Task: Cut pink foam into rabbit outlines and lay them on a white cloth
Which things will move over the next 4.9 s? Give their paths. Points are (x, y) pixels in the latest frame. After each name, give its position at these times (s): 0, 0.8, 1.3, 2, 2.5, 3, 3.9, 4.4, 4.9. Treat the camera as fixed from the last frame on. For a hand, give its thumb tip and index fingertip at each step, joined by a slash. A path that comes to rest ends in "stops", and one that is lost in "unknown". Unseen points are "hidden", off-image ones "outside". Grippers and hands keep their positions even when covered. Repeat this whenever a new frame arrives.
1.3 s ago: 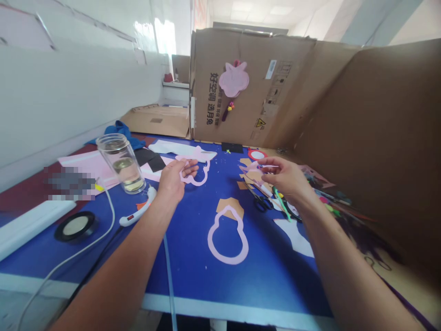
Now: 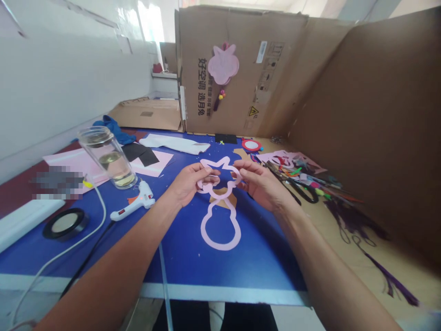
pink foam rabbit outline: (220, 177) (217, 177) (216, 178) (218, 178) (217, 178) (218, 181) (232, 178) (221, 178) (219, 181)
left hand: (215, 169)/(212, 172) (209, 161)/(211, 166) (210, 164)/(213, 169) (208, 167)/(213, 169) (211, 167)/(214, 168) (214, 169)/(215, 171) (205, 166)/(204, 166) (216, 171)/(210, 171) (215, 169)/(215, 173)
right hand: (238, 172)/(236, 165) (232, 176)/(235, 177) (231, 177)/(236, 177) (234, 174)/(236, 178) (232, 176)/(235, 179) (229, 177)/(234, 180) (237, 170)/(241, 174) (233, 175)/(237, 178) (230, 178)/(234, 181)

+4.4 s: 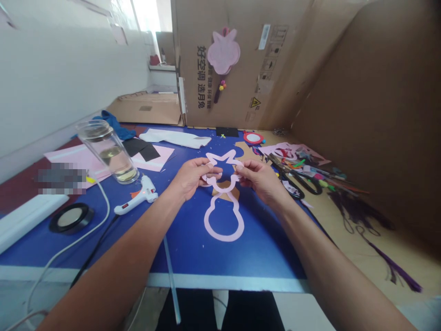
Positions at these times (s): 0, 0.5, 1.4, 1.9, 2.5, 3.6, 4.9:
pink foam rabbit outline: (223, 171) (221, 173) (219, 176) (195, 153) (195, 161) (209, 171) (198, 171)
pink foam gourd-shaped outline: (224, 216) (224, 216) (224, 216) (224, 216) (223, 216) (226, 210) (224, 195)
left hand: (217, 164)/(212, 164) (216, 162)/(217, 166) (216, 164)/(218, 169) (185, 143)/(187, 146) (192, 147)/(191, 150) (209, 166)/(213, 164) (226, 179)/(228, 172)
right hand: (235, 167)/(238, 170) (232, 170)/(236, 173) (230, 171)/(234, 174) (233, 177)/(234, 179) (227, 191)/(230, 190) (235, 187)/(236, 188) (237, 178)/(236, 181)

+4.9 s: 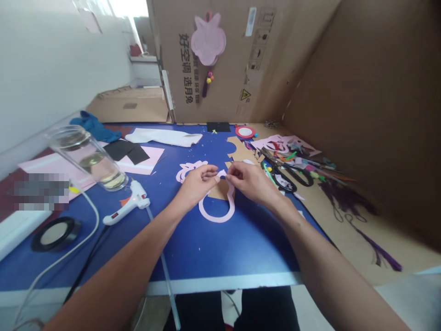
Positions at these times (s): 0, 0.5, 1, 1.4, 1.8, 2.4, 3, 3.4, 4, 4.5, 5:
pink foam gourd-shaped outline: (217, 198) (219, 201) (218, 203) (219, 201) (219, 196) (219, 185) (221, 178) (219, 181) (217, 196) (219, 202) (219, 206)
left hand: (219, 179)/(220, 171) (219, 178)/(221, 178) (222, 176)/(219, 184) (218, 175)/(218, 181) (219, 173)/(216, 178) (217, 171)/(214, 176) (218, 172)/(213, 176) (219, 171)/(215, 174) (216, 169)/(214, 169) (219, 173)/(215, 173) (218, 174)/(216, 177)
right hand: (229, 177)/(229, 180) (220, 176)/(223, 177) (221, 176)/(222, 180) (225, 169)/(225, 172) (223, 171)/(227, 174) (226, 167)/(229, 170) (230, 163)/(233, 166) (226, 166)/(231, 169) (217, 178)/(224, 181) (214, 184)/(221, 185) (215, 181)/(221, 184)

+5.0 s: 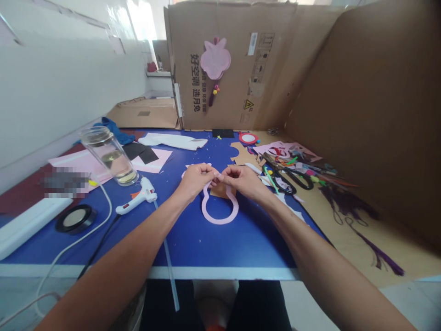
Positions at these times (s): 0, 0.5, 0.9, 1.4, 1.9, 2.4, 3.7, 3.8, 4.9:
pink foam gourd-shaped outline: (220, 200) (221, 197) (222, 198) (223, 197) (219, 187) (242, 156) (214, 179) (215, 179) (212, 189)
left hand: (220, 172)/(218, 176) (215, 166)/(218, 172) (222, 174)/(218, 178) (221, 172)/(219, 178) (216, 166)/(213, 170) (218, 179)/(219, 175) (213, 163)/(212, 167) stops
right hand: (217, 178)/(223, 182) (221, 175)/(226, 179) (221, 173)/(225, 178) (222, 172)/(226, 175) (219, 174)/(223, 176) (249, 150)/(251, 154) (221, 175)/(226, 177) (221, 174)/(226, 176) (219, 182)/(223, 184)

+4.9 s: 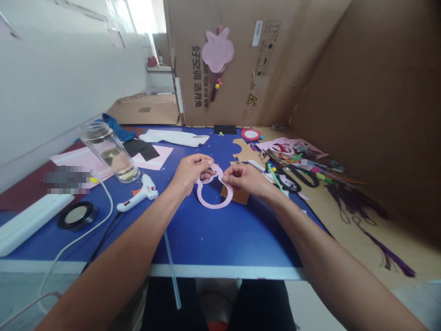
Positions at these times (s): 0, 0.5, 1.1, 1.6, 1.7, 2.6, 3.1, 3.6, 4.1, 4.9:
pink foam gourd-shaped outline: (214, 187) (214, 187) (231, 163) (217, 176) (216, 176) (215, 181) (198, 165) (198, 164) (199, 165) (209, 172)
left hand: (215, 161)/(212, 162) (215, 161)/(212, 163) (195, 148)/(195, 148) (211, 152)/(212, 159) (213, 156)/(214, 160) (210, 158)/(212, 162) (194, 146)/(194, 149) (190, 144)/(191, 147) (193, 145)/(193, 148) (205, 151)/(207, 153)
right hand: (221, 180)/(225, 182) (220, 180)/(226, 183) (233, 161)/(237, 165) (224, 171)/(229, 174) (224, 171)/(230, 174) (224, 174)/(227, 177) (234, 180)/(233, 176) (234, 186)/(237, 181) (233, 187)/(237, 186) (218, 174)/(219, 160)

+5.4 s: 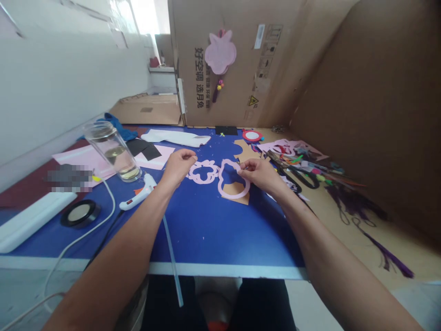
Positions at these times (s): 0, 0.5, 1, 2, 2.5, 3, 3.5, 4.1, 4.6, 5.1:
pink foam rabbit outline: (203, 171) (203, 171) (203, 173) (203, 177) (204, 175) (204, 175) (202, 171) (203, 162) (211, 164) (221, 175)
left hand: (197, 159)/(197, 156) (191, 171)/(191, 173) (190, 170)/(190, 171) (192, 171)/(193, 171) (193, 171)/(192, 171) (193, 170)/(193, 171) (194, 167)/(194, 169) (205, 155)/(204, 156) (210, 155)/(209, 156) (215, 163)/(214, 165)
right hand: (238, 172)/(239, 172) (246, 169)/(246, 168) (242, 166)/(243, 160) (218, 173)/(219, 173) (213, 172)/(212, 170) (210, 171)/(210, 168) (211, 166)/(212, 164) (217, 165)/(217, 156) (222, 162)/(228, 166) (228, 166)/(233, 173)

